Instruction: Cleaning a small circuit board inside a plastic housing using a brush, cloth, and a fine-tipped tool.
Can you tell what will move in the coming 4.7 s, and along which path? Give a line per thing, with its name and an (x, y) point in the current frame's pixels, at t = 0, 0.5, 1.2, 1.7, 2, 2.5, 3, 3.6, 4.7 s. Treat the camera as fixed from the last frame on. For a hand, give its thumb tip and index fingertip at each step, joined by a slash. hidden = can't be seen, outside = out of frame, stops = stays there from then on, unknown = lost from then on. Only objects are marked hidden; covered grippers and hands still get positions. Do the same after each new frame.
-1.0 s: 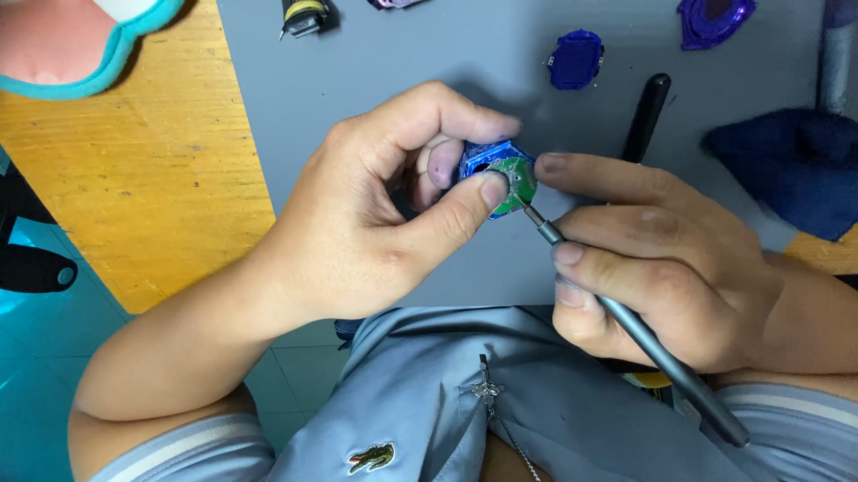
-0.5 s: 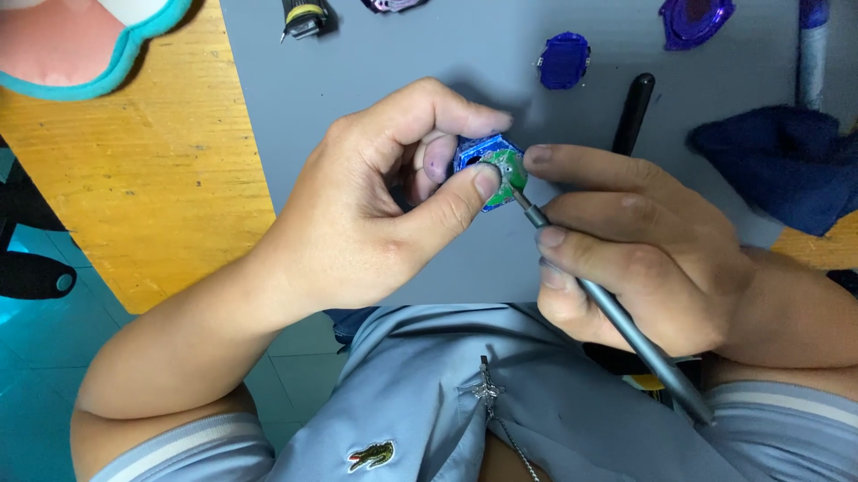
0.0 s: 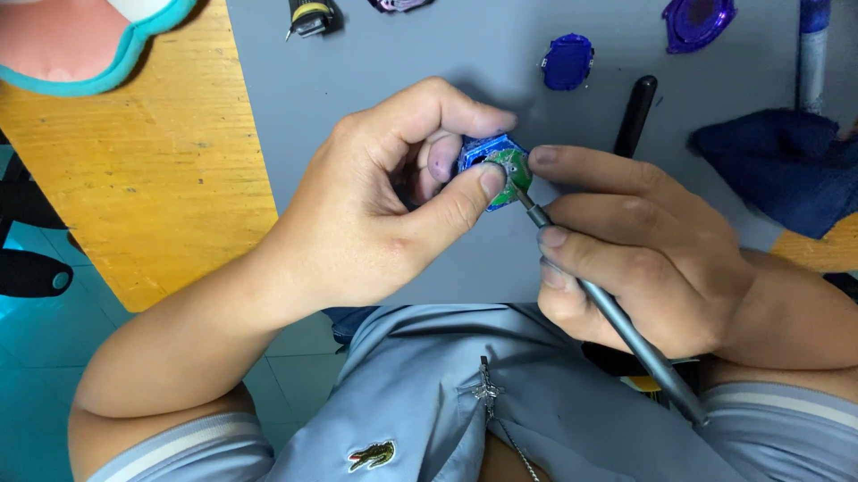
blue plastic housing with green circuit board: (496, 171) (500, 176) (487, 174) (498, 183) (512, 146) (517, 149) (514, 152) (512, 155) (506, 159)
grey metal fine-tipped tool: (610, 308) (635, 325) (650, 416) (619, 393) (664, 318) (638, 292) (626, 288) (618, 294) (613, 300)
left hand: (501, 174)/(504, 141) (502, 179)/(505, 144) (464, 174)/(496, 132) (442, 196)/(511, 159) (484, 206)/(511, 179) (512, 206)/(496, 193) (513, 203)/(498, 190) (491, 214)/(507, 191) (484, 227)/(505, 193)
right hand: (549, 275)/(557, 240) (569, 293)/(577, 259) (680, 474)/(667, 400) (641, 424)/(641, 365) (632, 393)/(611, 294) (563, 270)/(593, 239) (554, 258)/(580, 233) (545, 258)/(570, 241) (537, 256)/(566, 240)

